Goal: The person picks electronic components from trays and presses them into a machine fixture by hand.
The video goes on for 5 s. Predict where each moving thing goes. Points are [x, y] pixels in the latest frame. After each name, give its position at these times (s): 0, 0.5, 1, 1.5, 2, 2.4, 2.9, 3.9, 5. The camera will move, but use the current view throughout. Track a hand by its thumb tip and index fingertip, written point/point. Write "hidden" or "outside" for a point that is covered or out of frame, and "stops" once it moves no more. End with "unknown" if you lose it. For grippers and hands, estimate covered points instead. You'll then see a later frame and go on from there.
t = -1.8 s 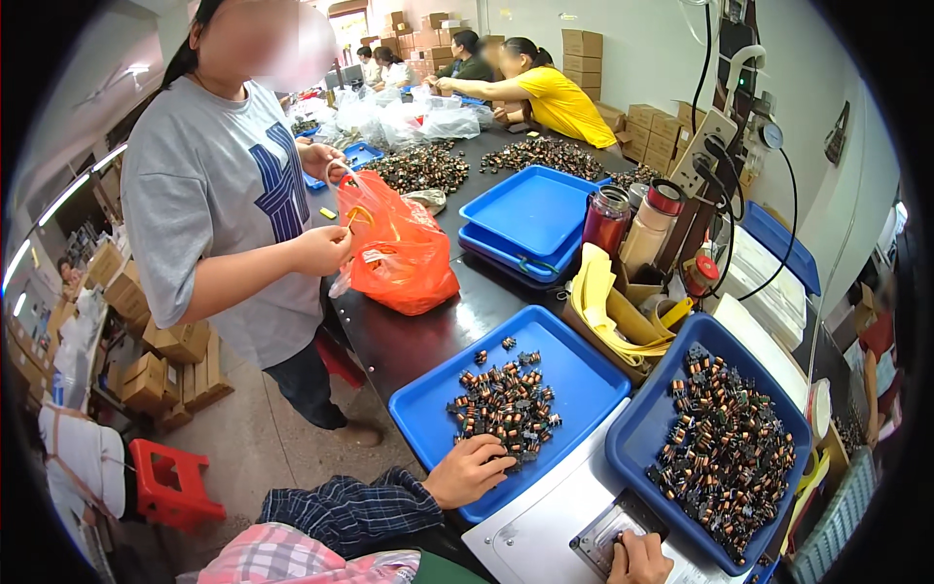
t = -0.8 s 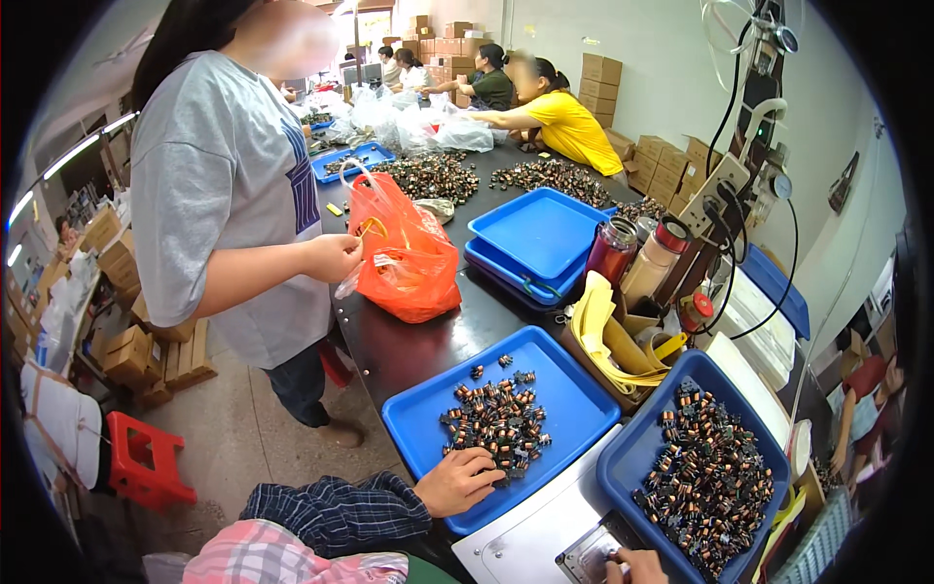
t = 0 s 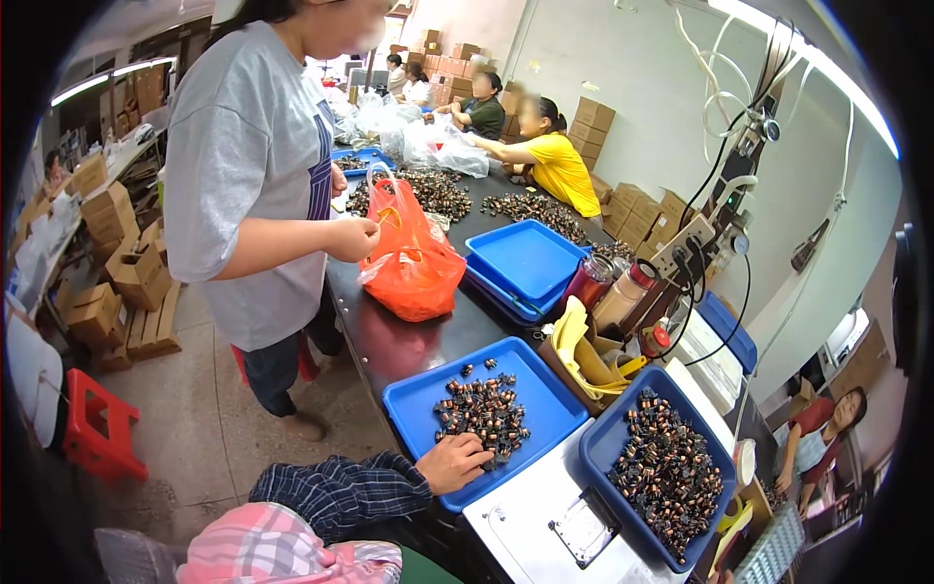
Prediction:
small copper coil component: hidden hidden [684, 533] [680, 519] [592, 517] [580, 532] hidden hidden hidden
left hand: [479, 471]/[491, 454] [509, 443]/[514, 431] [620, 472]/[631, 460] [607, 481]/[610, 467] [606, 464]/[627, 458] [602, 495]/[612, 493] [595, 501]/[611, 496] [600, 508]/[607, 503] [587, 500]/[600, 497]
right hand: [719, 569]/[724, 570] [686, 534]/[698, 526] [677, 532]/[689, 521] [679, 518]/[685, 511] [591, 525]/[594, 514] [584, 535]/[584, 529] [697, 531]/[693, 522] [677, 517]/[687, 520] [695, 516]/[688, 521]

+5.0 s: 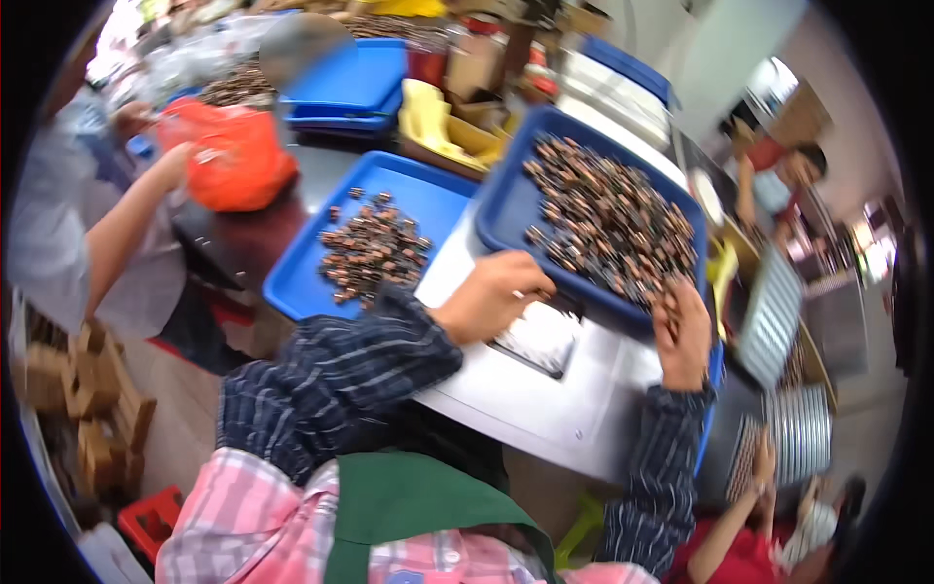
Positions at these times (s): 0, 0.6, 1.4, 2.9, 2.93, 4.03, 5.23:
small copper coil components: [664, 299] [623, 302] [547, 319] hidden hidden hidden hidden
left hand: [533, 296]/[548, 288] [544, 332]/[553, 330] [403, 250]/[408, 234] [571, 265]/[552, 259] [571, 267]/[554, 260] [560, 250]/[567, 235] [547, 332]/[557, 328]
right hand: [679, 280]/[673, 288] [630, 302]/[624, 289] [544, 324]/[548, 313] [658, 307]/[672, 303] [659, 306]/[672, 302] [649, 309]/[656, 314] [635, 289]/[612, 283]

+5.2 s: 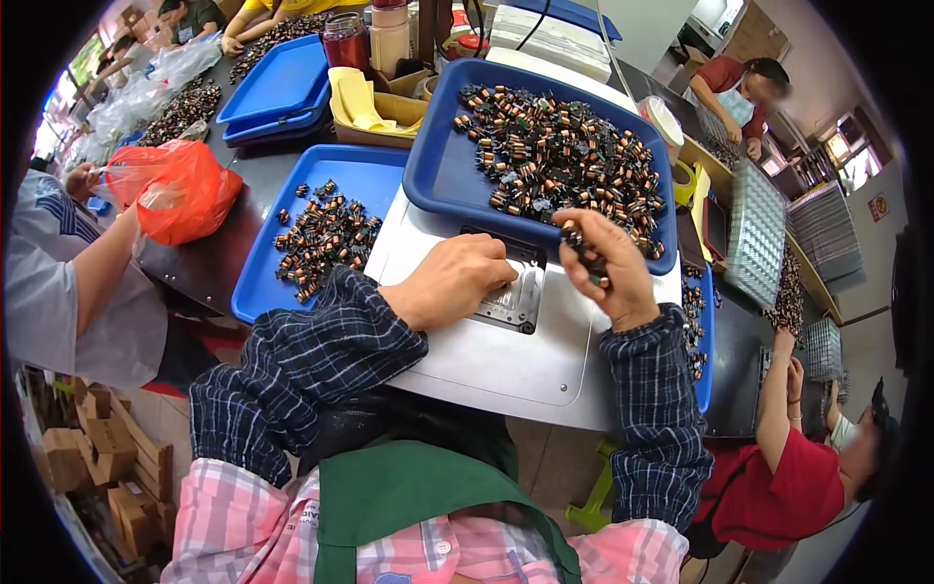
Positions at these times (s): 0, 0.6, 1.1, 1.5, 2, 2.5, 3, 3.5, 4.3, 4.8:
small copper coil components: [581, 248] [517, 270] [508, 286] [627, 241] hidden hidden hidden hidden hidden hidden
small copper coil component: hidden hidden hidden hidden hidden hidden [504, 203] [499, 270] hidden hidden
small copper coil components: hidden hidden hidden hidden hidden hidden hidden [601, 247] [519, 273] [501, 278]
left hand: [502, 283]/[511, 277] [361, 221]/[364, 208] [494, 181]/[503, 153] [508, 192]/[502, 177] [490, 173]/[490, 164] [486, 164]/[494, 148] [496, 225]/[498, 209] [491, 278]/[504, 266] [392, 224]/[399, 206] [474, 180]/[474, 168]
right hand: [585, 217]/[559, 215] [509, 276]/[508, 256] [508, 290]/[504, 279] [623, 210]/[615, 201] [638, 240]/[650, 244] [641, 250]/[650, 247] [656, 253]/[662, 254] [596, 229]/[590, 218] [518, 282]/[513, 259] [505, 285]/[500, 269]

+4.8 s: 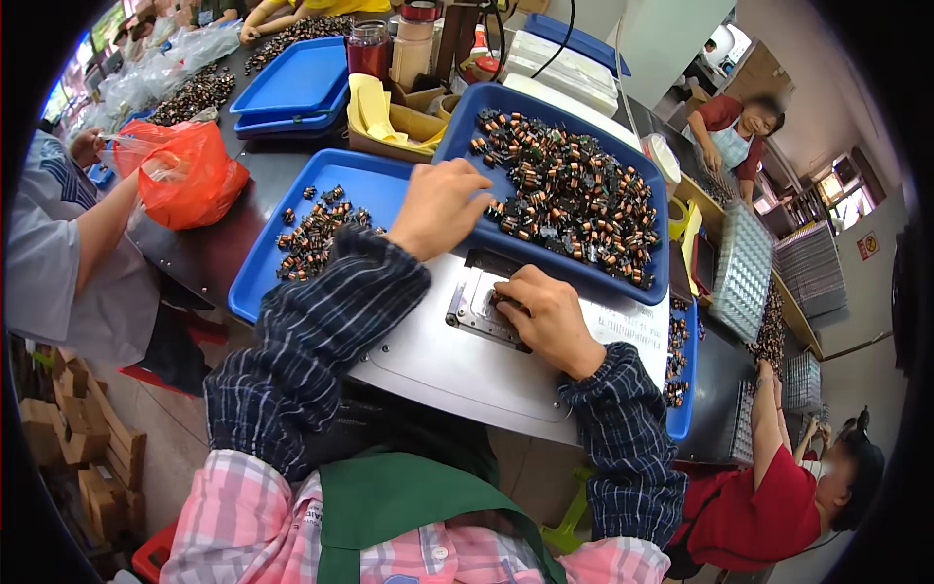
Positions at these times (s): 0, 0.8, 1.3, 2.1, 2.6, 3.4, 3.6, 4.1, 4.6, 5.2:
small copper coil component: hidden [484, 228] [484, 247] [484, 277] hidden hidden hidden hidden hidden hidden
small copper coil components: hidden hidden [637, 268] [518, 292] [506, 293] hidden hidden hidden hidden hidden
small copper coil component: hidden hidden hidden hidden hidden hidden hidden hidden [505, 217] [491, 266]
small copper coil component: hidden hidden hidden hidden hidden hidden hidden hidden [646, 261] [552, 263]
left hand: [483, 200]/[483, 189] [484, 234]/[493, 217] [499, 300]/[506, 293] [479, 281]/[488, 272] [411, 217]/[416, 201] [538, 253]/[531, 230] [534, 254]/[527, 232] [517, 232]/[506, 216] [499, 221]/[504, 212] [480, 266]/[491, 254]
right hand: [504, 304]/[501, 289] [657, 265]/[662, 264] [637, 261]/[642, 264] [522, 294]/[518, 278] [508, 293]/[504, 282] [625, 248]/[626, 237] [699, 278]/[703, 275] [652, 255]/[660, 237] [639, 274]/[644, 247] [563, 269]/[561, 248]

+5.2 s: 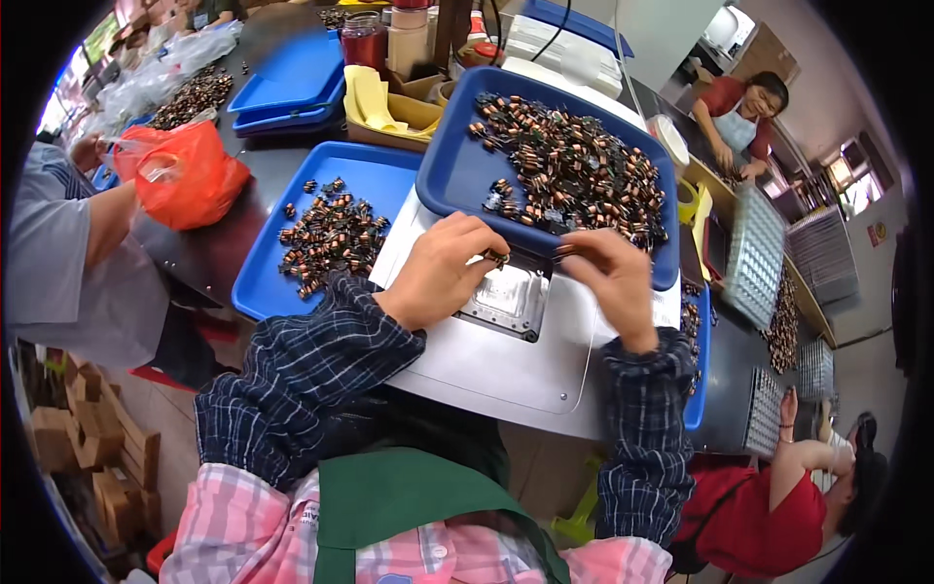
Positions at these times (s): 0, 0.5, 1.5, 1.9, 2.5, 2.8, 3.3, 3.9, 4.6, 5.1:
small copper coil component: [496, 258] [494, 246] [511, 292] [505, 289] hidden hidden hidden hidden hidden hidden
small copper coil component: [560, 254] [508, 288] hidden hidden hidden hidden hidden hidden hidden hidden
small copper coil component: hidden hidden hidden [604, 236] [506, 287] hidden hidden hidden hidden hidden
small copper coil component: hidden hidden hidden hidden hidden hidden [506, 204] [488, 251] [481, 253] [476, 255]
small copper coil components: hidden hidden hidden hidden hidden hidden hidden hidden [669, 250] [610, 228]
left hand: [485, 258]/[496, 245] [487, 255]/[499, 236] [500, 291]/[515, 284] [496, 288]/[513, 279] [471, 203]/[473, 188] [515, 210]/[504, 199] [507, 201]/[506, 195] [491, 255]/[499, 243] [509, 292]/[514, 288] [463, 257]/[467, 243]
right hand: [572, 261]/[569, 238] [516, 293]/[506, 279] [650, 244]/[648, 220] [608, 245]/[603, 226] [511, 291]/[506, 277] [511, 291]/[505, 279] [649, 221]/[645, 221] [629, 238]/[630, 237] [674, 213]/[664, 206] [603, 231]/[603, 216]

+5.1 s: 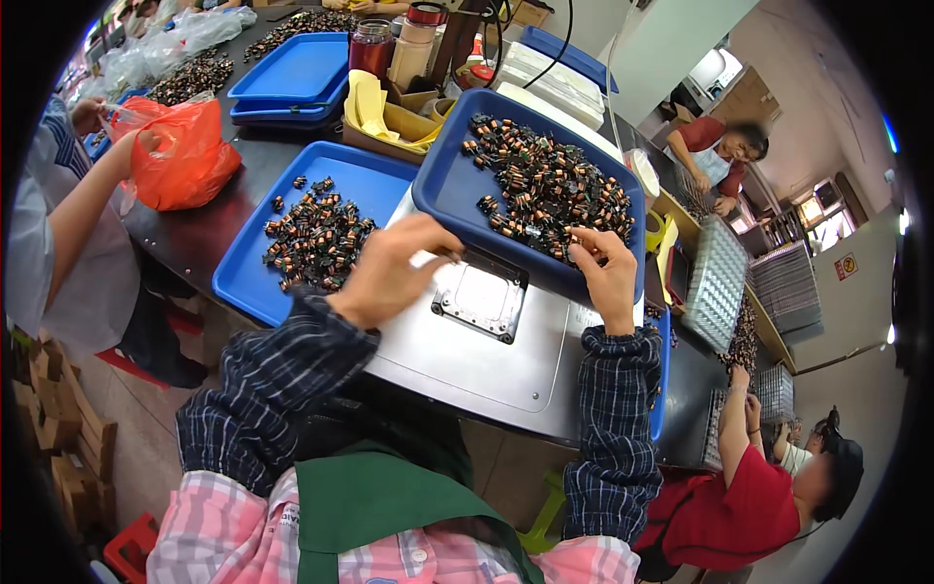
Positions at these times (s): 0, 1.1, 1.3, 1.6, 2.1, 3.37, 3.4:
small copper coil component: [457, 257] [336, 274] hidden hidden hidden hidden hidden
small copper coil components: [581, 242] hidden hidden [550, 234] [484, 289] hidden hidden
left hand: [445, 258]/[450, 245] [340, 280]/[339, 267] [337, 278]/[338, 265] [398, 200]/[404, 185] [492, 207]/[499, 199] [494, 295]/[498, 293] [494, 295]/[497, 293]
right hand: [574, 245]/[575, 231] [535, 240]/[535, 222] [528, 252]/[530, 238] [546, 233]/[544, 223] [493, 292]/[489, 281] [657, 299]/[659, 296] [658, 299]/[659, 295]

